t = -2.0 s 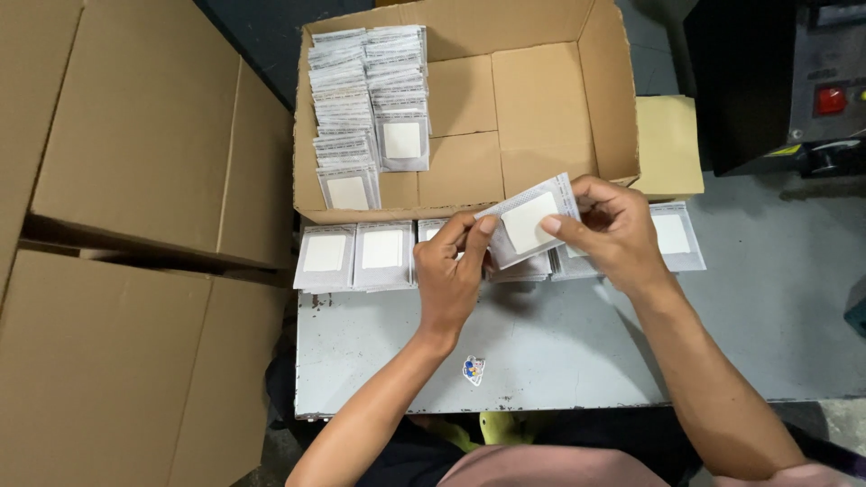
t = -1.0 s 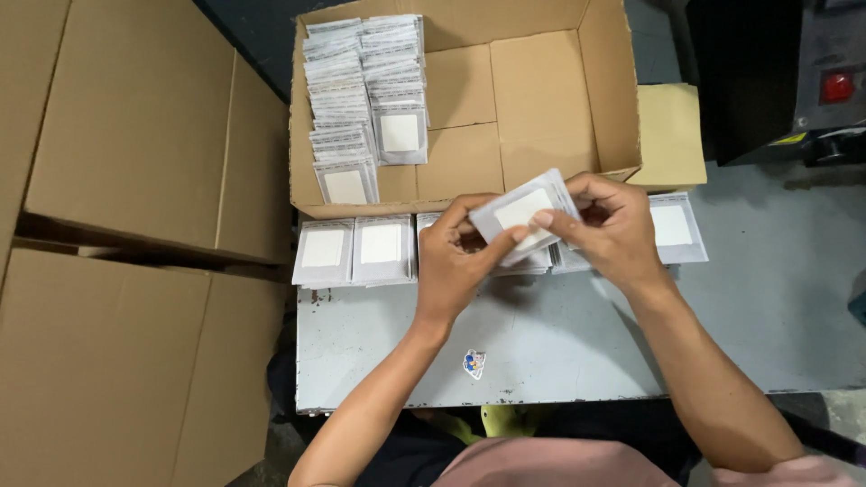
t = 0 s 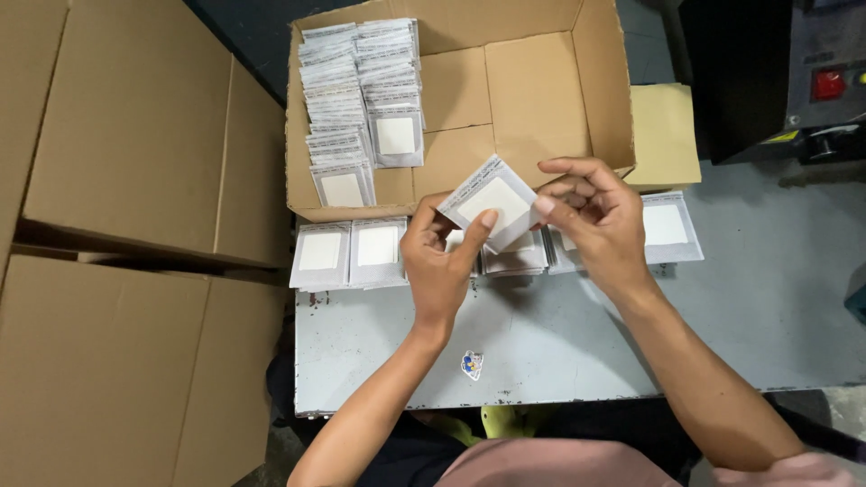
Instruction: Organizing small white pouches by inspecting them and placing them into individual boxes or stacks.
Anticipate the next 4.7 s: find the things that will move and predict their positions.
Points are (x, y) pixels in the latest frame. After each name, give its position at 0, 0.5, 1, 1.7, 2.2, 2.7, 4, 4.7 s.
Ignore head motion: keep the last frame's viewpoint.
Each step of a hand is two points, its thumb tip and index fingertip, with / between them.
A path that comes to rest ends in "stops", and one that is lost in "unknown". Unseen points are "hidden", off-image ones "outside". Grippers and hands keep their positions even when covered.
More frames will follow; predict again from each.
small white pouch: (492, 204) (506, 202) (501, 221) (519, 228) (520, 231) (502, 213) (528, 210) (510, 223)
left hand: (494, 215)/(470, 209) (505, 217)/(476, 197) (498, 221)/(463, 172) (524, 239)/(489, 182) (526, 241)/(491, 182) (490, 210)/(446, 176) (521, 238)/(469, 159) (494, 213)/(463, 176)
right hand: (536, 205)/(547, 162) (524, 218)/(547, 160) (544, 188)/(543, 163) (527, 219)/(548, 149) (539, 203)/(554, 163) (531, 211)/(549, 158) (541, 197)/(573, 150) (521, 230)/(538, 159)

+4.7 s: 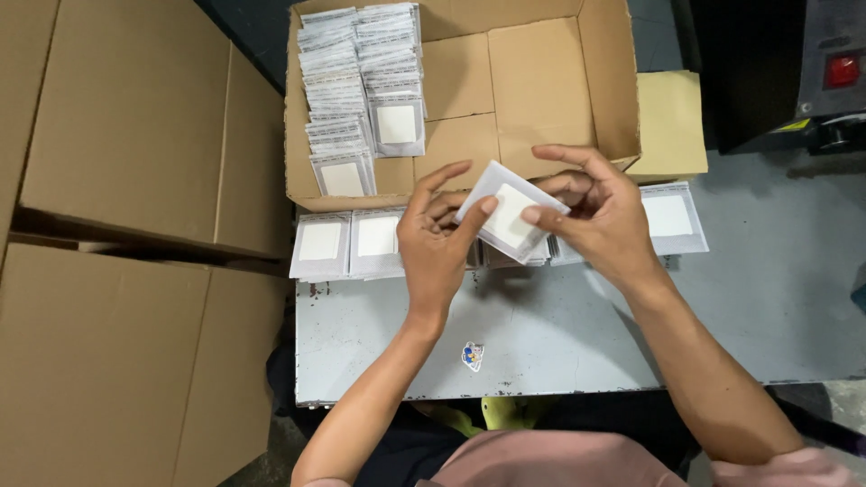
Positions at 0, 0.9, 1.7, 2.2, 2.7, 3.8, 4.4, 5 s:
small white pouch: (511, 212) (515, 206) (539, 201) (543, 164) (490, 214) (436, 243) stops
left hand: (495, 202)/(464, 164) (509, 216)/(495, 207) (512, 211)/(504, 200) (493, 201)/(464, 164) (390, 268)/(384, 254) (392, 286)/(380, 262) stops
right hand: (522, 219)/(540, 146) (550, 190)/(564, 147) (544, 194)/(562, 141) (540, 191)/(576, 120) (507, 225)/(523, 161) (454, 248)/(463, 233) (434, 278)/(432, 251) (437, 278)/(430, 255)

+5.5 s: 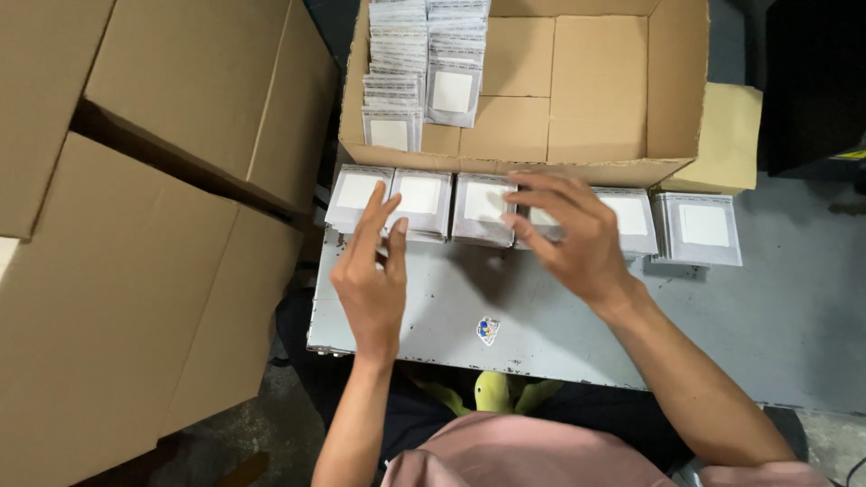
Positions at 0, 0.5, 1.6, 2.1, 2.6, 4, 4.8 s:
small white pouch: (452, 92) (452, 92) (483, 67) (558, 136) (599, 134) (579, 154) (608, 191)
left hand: (403, 219)/(397, 197) (424, 145)/(424, 116) (424, 138)/(422, 103) (556, 155)/(536, 170) (615, 153)/(583, 161) (579, 149)/(565, 164) (610, 174)/(600, 179)
right hand: (501, 218)/(503, 201) (540, 122)/(535, 103) (503, 70)/(510, 50) (570, 188)/(585, 141) (658, 126)/(686, 98) (658, 153)/(664, 119) (647, 163)/(674, 115)

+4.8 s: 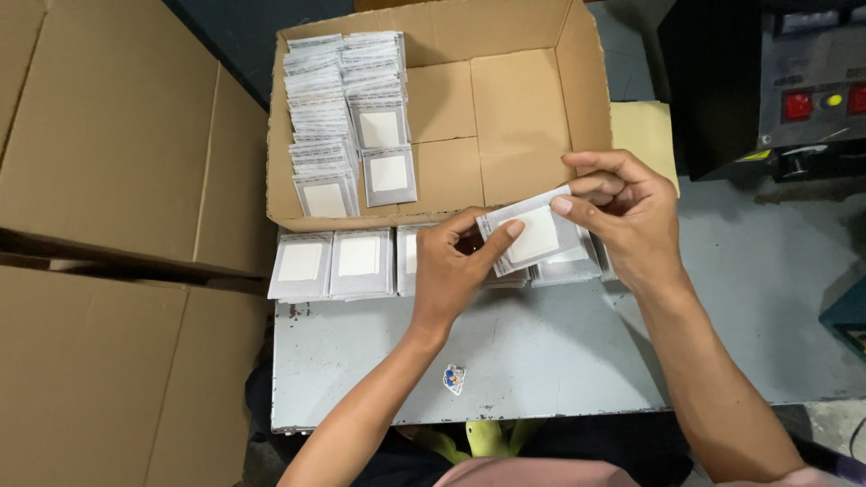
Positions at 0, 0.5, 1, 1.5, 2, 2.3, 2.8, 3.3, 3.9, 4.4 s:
small white pouch: (530, 233) (526, 233) (512, 209) (524, 217) (520, 223) (519, 223) (532, 236) (522, 236) (538, 230) (520, 238)
left hand: (519, 226)/(512, 231) (517, 224)/(509, 226) (489, 208)/(441, 166) (512, 222)/(464, 175) (499, 215)/(464, 179) (502, 215)/(470, 187) (517, 227)/(491, 198) (511, 220)/(493, 210) (467, 203)/(472, 215) (516, 229)/(471, 171)
right hand: (555, 206)/(571, 157) (544, 228)/(556, 165) (526, 244)/(529, 171) (511, 227)/(510, 220) (510, 238)/(510, 217) (506, 237)/(505, 205) (525, 215)/(529, 213) (536, 198)/(527, 204) (530, 231)/(544, 216) (534, 225)/(550, 163)

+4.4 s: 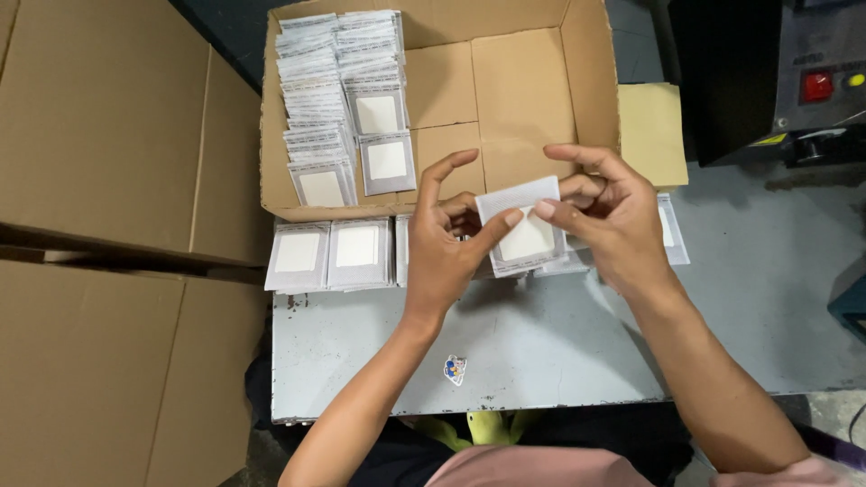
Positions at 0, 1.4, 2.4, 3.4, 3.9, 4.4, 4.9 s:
small white pouch: (522, 227) (544, 184) (505, 207) (542, 162) (531, 259) (494, 250) (492, 252)
left hand: (518, 218)/(471, 156) (527, 226)/(480, 149) (483, 199)/(447, 144) (261, 335)/(286, 336) (432, 363)/(432, 346) (482, 339)/(458, 296) (483, 345)/(462, 302)
right hand: (537, 213)/(555, 147) (568, 177)/(603, 123) (529, 208)/(538, 170) (549, 194)/(563, 161) (545, 287)/(542, 265) (503, 286)/(503, 256) (502, 296)/(503, 273)

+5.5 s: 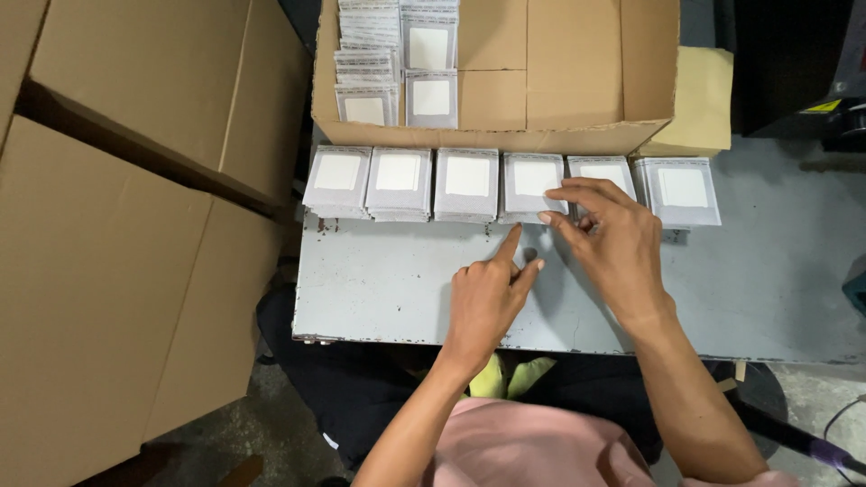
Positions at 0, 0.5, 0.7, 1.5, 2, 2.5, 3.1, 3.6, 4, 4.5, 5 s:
small white pouch: (430, 99) (430, 99) (430, 99) (430, 99) (449, 98) (459, 45) (564, 58) (563, 26) (562, 28) outside (574, 1)
left hand: (535, 262)/(516, 228) (536, 264)/(517, 230) (538, 271)/(526, 235) (428, 45)/(433, 14) (421, 58)/(421, 34) (426, 13)/outside (561, 14)/(542, 21) outside outside outside outside
right hand: (547, 213)/(549, 193) (546, 215)/(550, 197) (557, 213)/(568, 196) (457, 100)/(469, 79) (452, 114)/(468, 70) (452, 61)/(456, 39) (562, 31)/(569, 23) outside outside outside outside

